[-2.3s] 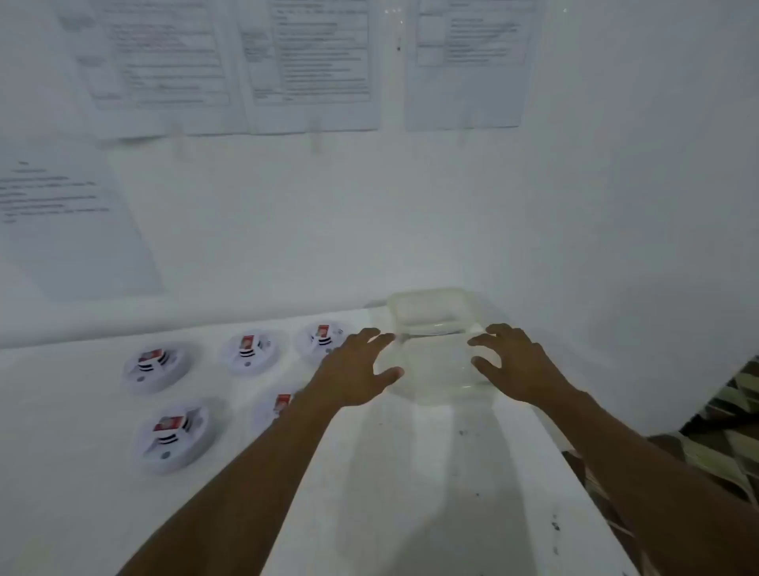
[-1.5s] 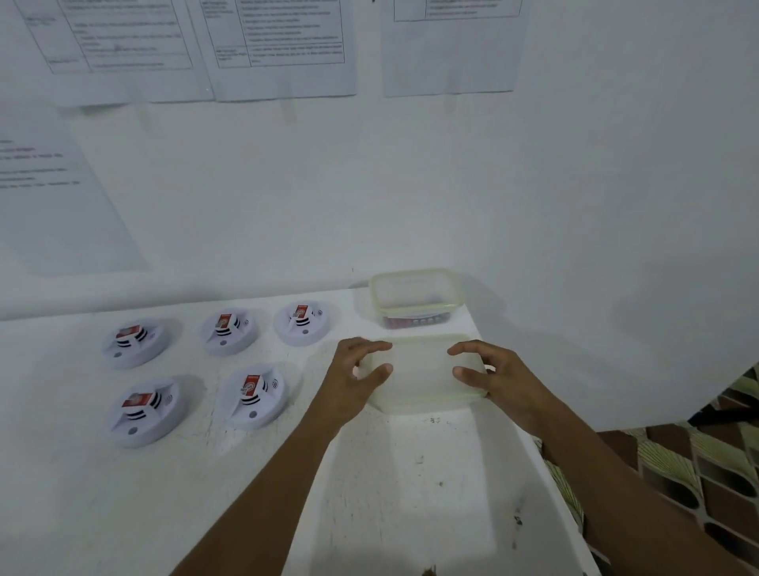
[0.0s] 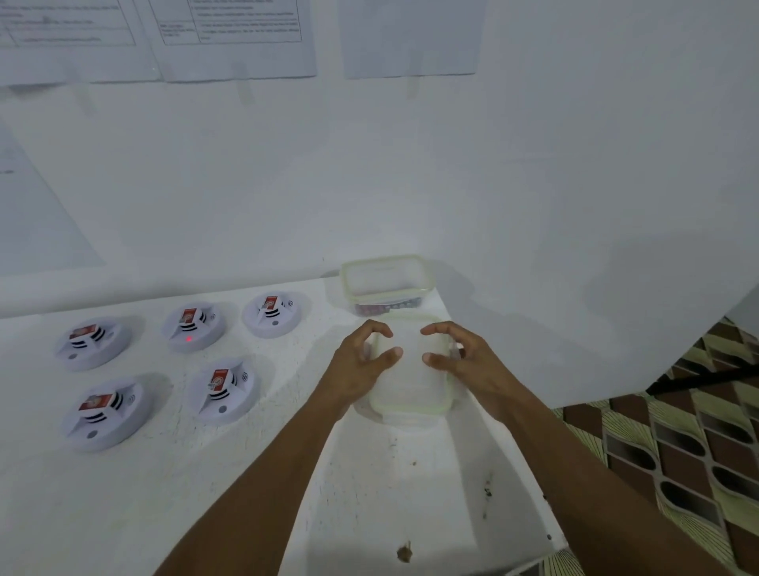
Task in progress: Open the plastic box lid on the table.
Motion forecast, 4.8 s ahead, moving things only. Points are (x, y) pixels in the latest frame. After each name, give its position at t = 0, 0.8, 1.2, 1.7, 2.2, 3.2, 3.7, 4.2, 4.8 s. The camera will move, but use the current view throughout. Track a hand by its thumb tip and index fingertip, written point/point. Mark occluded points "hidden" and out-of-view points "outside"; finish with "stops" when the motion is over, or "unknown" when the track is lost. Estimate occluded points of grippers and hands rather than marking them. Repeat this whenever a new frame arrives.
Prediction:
large clear plastic box: (412, 380) (396, 373) (398, 381) (398, 381) (405, 366) (406, 359) stops
large green-rimmed lid: (412, 363) (399, 350) (392, 308) (409, 359) (454, 352) (418, 374) stops
left hand: (404, 344)/(395, 336) (352, 351)/(342, 326) (323, 303)/(326, 286) (354, 355)/(350, 326) (388, 406)/(365, 330) (393, 399)/(365, 324) (386, 362)/(354, 316) (361, 272)/(354, 261) (366, 278)/(364, 252)
right hand: (422, 351)/(421, 333) (449, 338)/(454, 331) (474, 291)/(470, 276) (462, 344)/(458, 330) (500, 342)/(495, 331) (474, 332)/(470, 320) (471, 336)/(464, 327) (421, 271)/(416, 266) (413, 271)/(408, 264)

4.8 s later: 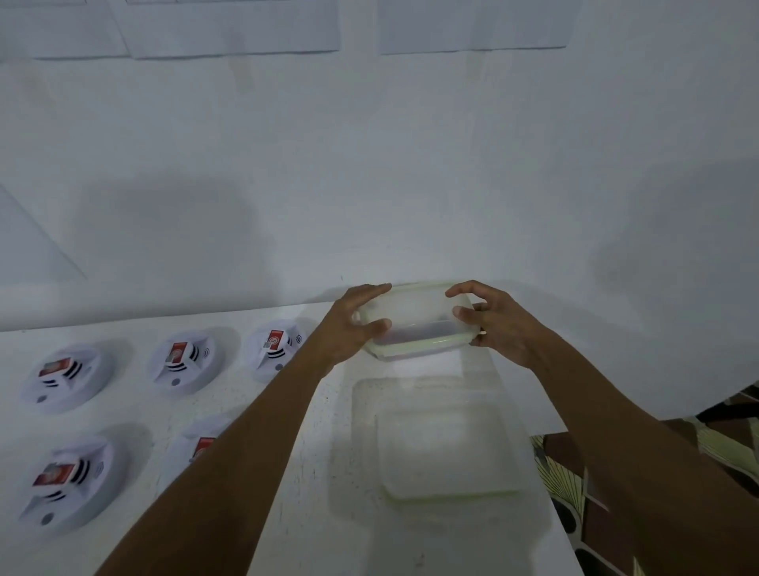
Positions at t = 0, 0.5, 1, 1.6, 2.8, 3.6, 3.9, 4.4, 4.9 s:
small clear box of batteries: (419, 329) (416, 330) (413, 337) (419, 334) (426, 353) (426, 353) (429, 345) (416, 336) (423, 332)
small green-rimmed lid: (419, 311) (416, 313) (414, 320) (419, 319) (420, 306) (429, 332) (451, 333) (542, 329) (439, 353)
left hand: (392, 318)/(391, 284) (392, 323)/(388, 292) (404, 310)/(388, 286) (415, 305)/(408, 289) (360, 307)/(350, 278) (373, 309)/(377, 291) (389, 335)/(372, 299) (405, 354)/(377, 293) (409, 351)/(377, 283)
right hand: (453, 311)/(446, 300) (445, 300)/(443, 291) (431, 327)/(426, 304) (434, 303)/(433, 284) (480, 298)/(484, 272) (483, 328)/(479, 308) (504, 338)/(496, 319) (598, 333)/(597, 306) (499, 326)/(494, 307)

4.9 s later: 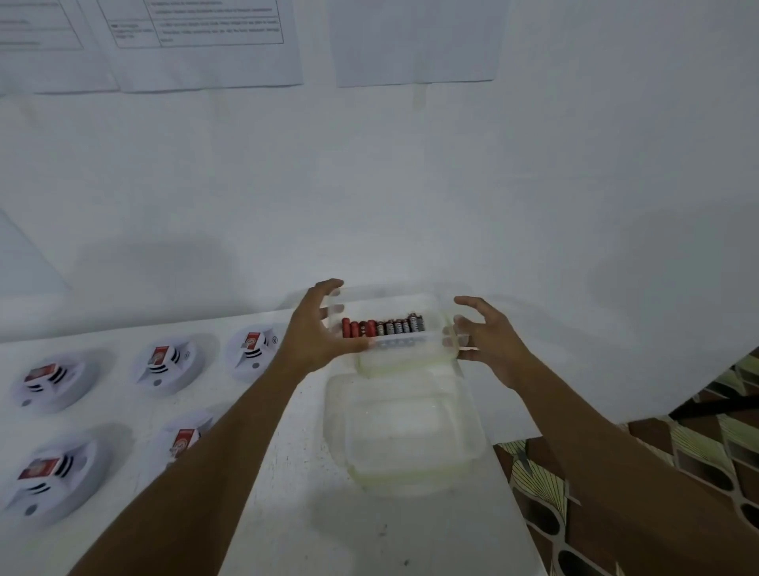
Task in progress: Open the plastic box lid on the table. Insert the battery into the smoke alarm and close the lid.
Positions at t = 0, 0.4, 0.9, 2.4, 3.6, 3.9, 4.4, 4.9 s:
large clear plastic box: (406, 423) (406, 423) (406, 423) (405, 404) (368, 415) stops
small clear box of batteries: (385, 325) (397, 335) (396, 334) (385, 326) stops
small green-rimmed lid: (406, 349) (390, 338) stops
white round smoke alarm: (181, 445) (181, 445) (181, 445) (181, 445) (190, 448) (190, 441) (209, 435) (204, 447)
left hand: (373, 343)/(344, 284) (386, 344)/(352, 299) (374, 344)/(344, 304) (353, 405)/(345, 368) (191, 480)/(176, 422) (180, 451)/(181, 414) (208, 496)/(179, 393) (208, 508)/(204, 408)
right hand: (456, 320)/(452, 304) (463, 326)/(459, 309) (449, 334)/(440, 313) (467, 387)/(455, 366) (263, 480)/(272, 452) (255, 472)/(255, 433) (232, 441)/(237, 391) (213, 450)/(223, 421)

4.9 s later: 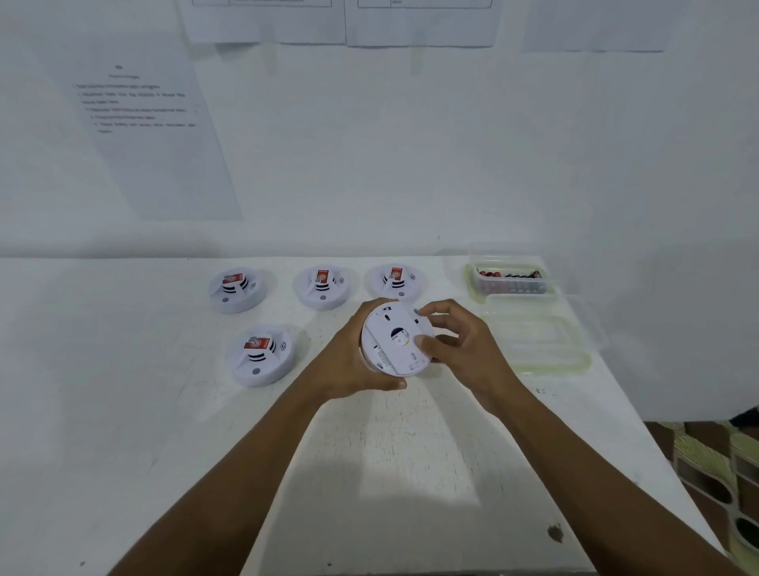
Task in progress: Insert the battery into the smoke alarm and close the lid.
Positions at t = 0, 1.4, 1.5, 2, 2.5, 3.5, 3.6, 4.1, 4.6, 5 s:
white round smoke alarm: (394, 340) (355, 334) (351, 334) (373, 332) (400, 324) (407, 330) (408, 329) (421, 327) (452, 319) (454, 318)
white alarm cover plate: (401, 336) (406, 326) (411, 342) (414, 366) stops
black battery: hidden (342, 317) (339, 316) (363, 312) (395, 303) (405, 310) (407, 310) (425, 314) (479, 326) (514, 333)
blue and red battery: hidden (349, 326) (345, 326) (368, 323) (402, 313) (413, 320) (414, 319) (434, 314) (453, 309) (455, 308)
left hand: (409, 380)/(398, 308) (373, 370)/(350, 299) (365, 371)/(343, 299) (385, 376)/(373, 292) (420, 366)/(404, 275) (426, 370)/(405, 277) (426, 371)/(414, 276) (444, 366)/(439, 284) (464, 363)/(459, 280) (465, 360)/(456, 282)
right hand: (415, 336)/(420, 317) (422, 319)/(412, 286) (423, 331)/(410, 305) (388, 321)/(386, 311) (381, 312)/(408, 288) (389, 317)/(422, 285) (387, 316)/(421, 287) (412, 317)/(411, 301) (476, 295)/(474, 281) (504, 314)/(507, 320)

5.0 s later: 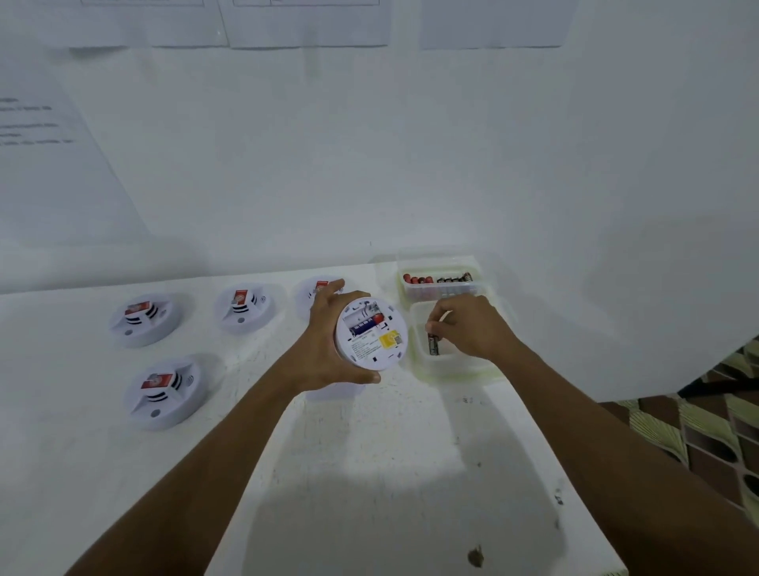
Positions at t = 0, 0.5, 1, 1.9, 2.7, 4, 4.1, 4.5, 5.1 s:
white round smoke alarm: (371, 334) (383, 327) (386, 325) (383, 320) (371, 299) (380, 283) (381, 286) (377, 282) (369, 276)
blue and red battery: (366, 324) (379, 318) (382, 315) (401, 300) (434, 347) stops
red battery: hidden hidden hidden hidden hidden (391, 261) (390, 266) (375, 277) (365, 268)
left hand: (381, 379)/(368, 296) (398, 373)/(379, 292) (407, 367)/(388, 280) (396, 368)/(377, 284) (383, 343)/(368, 267) (391, 323)/(379, 258) (391, 326)/(379, 259) (395, 311)/(379, 255) (379, 316)/(370, 243)
right hand: (428, 323)/(430, 330) (417, 310)/(407, 308) (410, 310)/(396, 305) (419, 294)/(422, 291) (441, 283)/(434, 283) (401, 252)/(401, 248) (400, 257)/(400, 255) (391, 264)/(390, 261) (413, 256)/(405, 246)

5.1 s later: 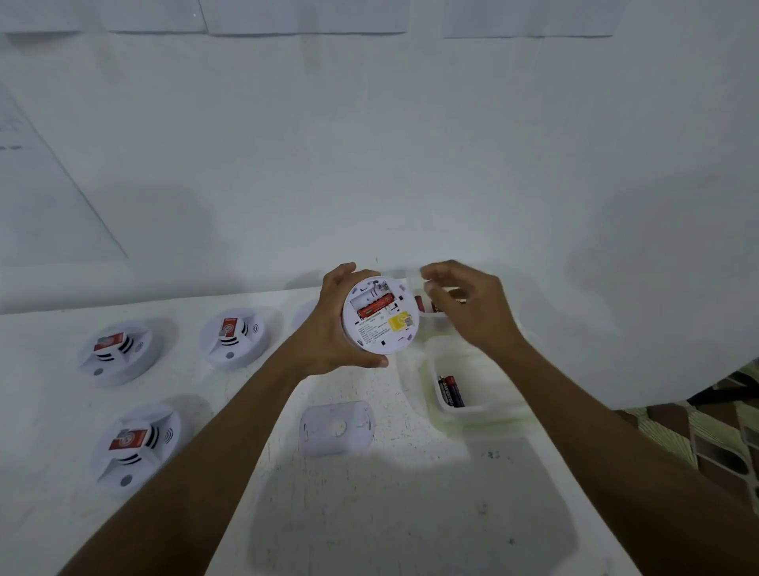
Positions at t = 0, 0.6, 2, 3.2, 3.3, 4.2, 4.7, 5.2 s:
white round smoke alarm: (381, 315) (371, 305) (348, 380) (234, 450) (238, 453) (283, 451) (285, 444) (281, 443)
white alarm cover plate: (337, 428) (337, 428) (337, 428) (346, 433) (357, 422) (310, 414) stops
red battery: (376, 305) (366, 297) (347, 364) (227, 438) (230, 441) hidden hidden hidden
red battery: hidden hidden (343, 348) (220, 427) (223, 428) hidden hidden hidden
left hand: (392, 364)/(381, 275) (384, 349)/(372, 265) (374, 426)/(345, 316) (247, 518)/(231, 404) (250, 520)/(234, 406) (305, 524)/(286, 395) (304, 513)/(286, 386) (309, 502)/(297, 389)
right hand: (431, 287)/(422, 275) (423, 309)/(422, 305) (321, 370)/(363, 306) (336, 461)/(328, 405) (358, 440)/(347, 395) (284, 455)/(299, 417) (265, 467)/(287, 406) (266, 455)/(292, 408)

